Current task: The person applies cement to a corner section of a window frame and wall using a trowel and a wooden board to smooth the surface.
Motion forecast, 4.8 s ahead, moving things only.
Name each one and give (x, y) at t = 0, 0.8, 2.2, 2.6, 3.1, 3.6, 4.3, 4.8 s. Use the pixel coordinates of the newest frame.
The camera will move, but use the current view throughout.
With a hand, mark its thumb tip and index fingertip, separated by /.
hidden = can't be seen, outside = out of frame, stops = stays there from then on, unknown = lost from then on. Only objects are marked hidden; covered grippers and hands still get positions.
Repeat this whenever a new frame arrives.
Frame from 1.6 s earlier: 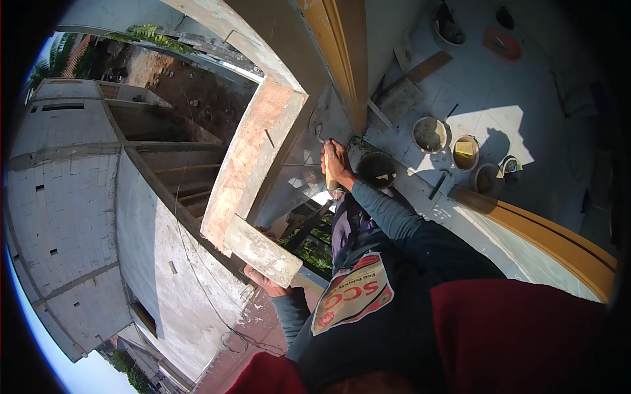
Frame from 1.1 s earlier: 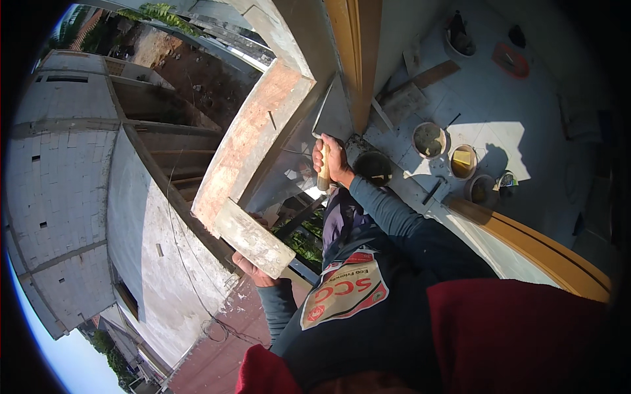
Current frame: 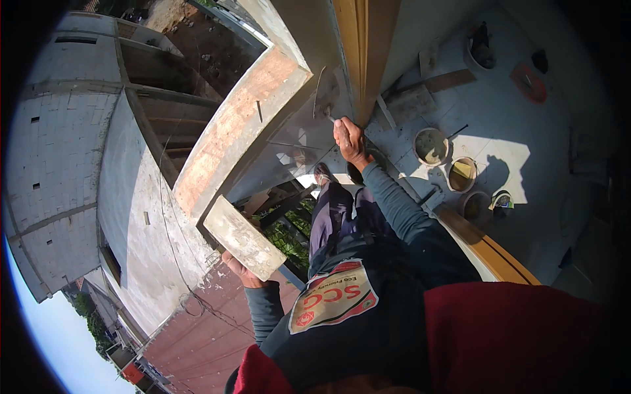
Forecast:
metal trowel with wooden handle: (327, 115) (315, 153) (378, 134) (268, 182) (325, 115) (361, 119) (332, 105) (324, 141)
rectangular wooden plastering float: (244, 237) (243, 237) (228, 191) (229, 258) (237, 251) (234, 220) (210, 173) (210, 152)
left hand: (236, 249)/(236, 217) (233, 246)/(233, 213) (215, 193)/(223, 153) (220, 260)/(215, 221) (230, 255)/(222, 215) (225, 220)/(228, 182) (194, 180)/(211, 145) (201, 153)/(217, 113)
right hand: (338, 121)/(339, 132) (323, 157)/(327, 161) (381, 163)/(388, 165) (285, 194)/(288, 185) (336, 135)/(335, 131) (373, 139)/(359, 146) (343, 109)/(332, 120) (335, 140)/(321, 151)

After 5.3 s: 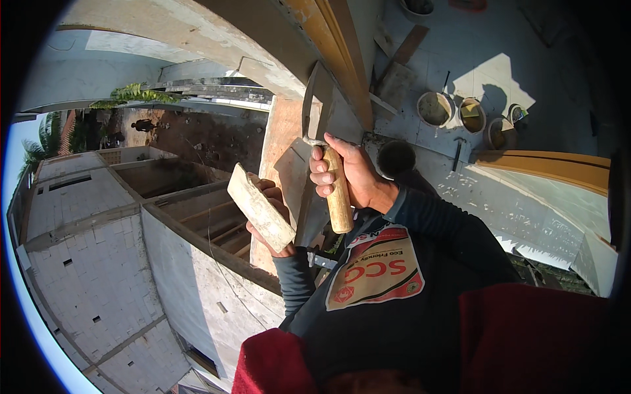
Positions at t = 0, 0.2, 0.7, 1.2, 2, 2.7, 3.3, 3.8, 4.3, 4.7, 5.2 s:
metal trowel with wooden handle: (320, 143) (307, 155) (334, 144) (263, 145) (457, 122) (406, 106) (343, 152) (328, 146) (333, 140) (305, 141) (366, 158)
rectangular wooden plastering float: (260, 208) (262, 205) (266, 206) (267, 198) (379, 111) (330, 176) (266, 215) (261, 221) (259, 217) (261, 217) (295, 187)
left hand: (253, 220)/(255, 188) (253, 213)/(254, 182) (257, 210)/(260, 183) (256, 199)/(270, 171) (366, 117)/(375, 95) (312, 188)/(323, 154) (258, 217)/(259, 194) (250, 236)/(249, 203) (247, 231)/(250, 197) (250, 231)/(252, 198) (276, 193)/(292, 159)
right hand: (329, 134)/(322, 157) (334, 146)/(321, 181) (343, 137)/(339, 152) (299, 119)/(279, 175) (478, 150)/(481, 132) (431, 132)/(413, 136) (354, 144)/(350, 165) (332, 140)/(328, 158) (337, 132)/(334, 149) (314, 132)/(309, 158) (386, 162)/(382, 183)

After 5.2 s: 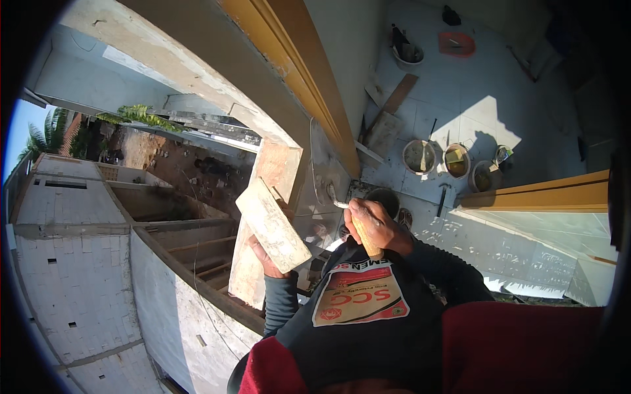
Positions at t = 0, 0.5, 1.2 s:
metal trowel with wooden handle: (337, 200) (408, 161) (461, 163)
rectangular wooden plastering float: (273, 225) (333, 184) (399, 169)
left hand: (255, 228)/(272, 199) (319, 189)/(335, 173) (386, 172)/(397, 156)
right hand: (355, 203)/(352, 224) (419, 178)/(413, 188) (466, 179)/(465, 186)

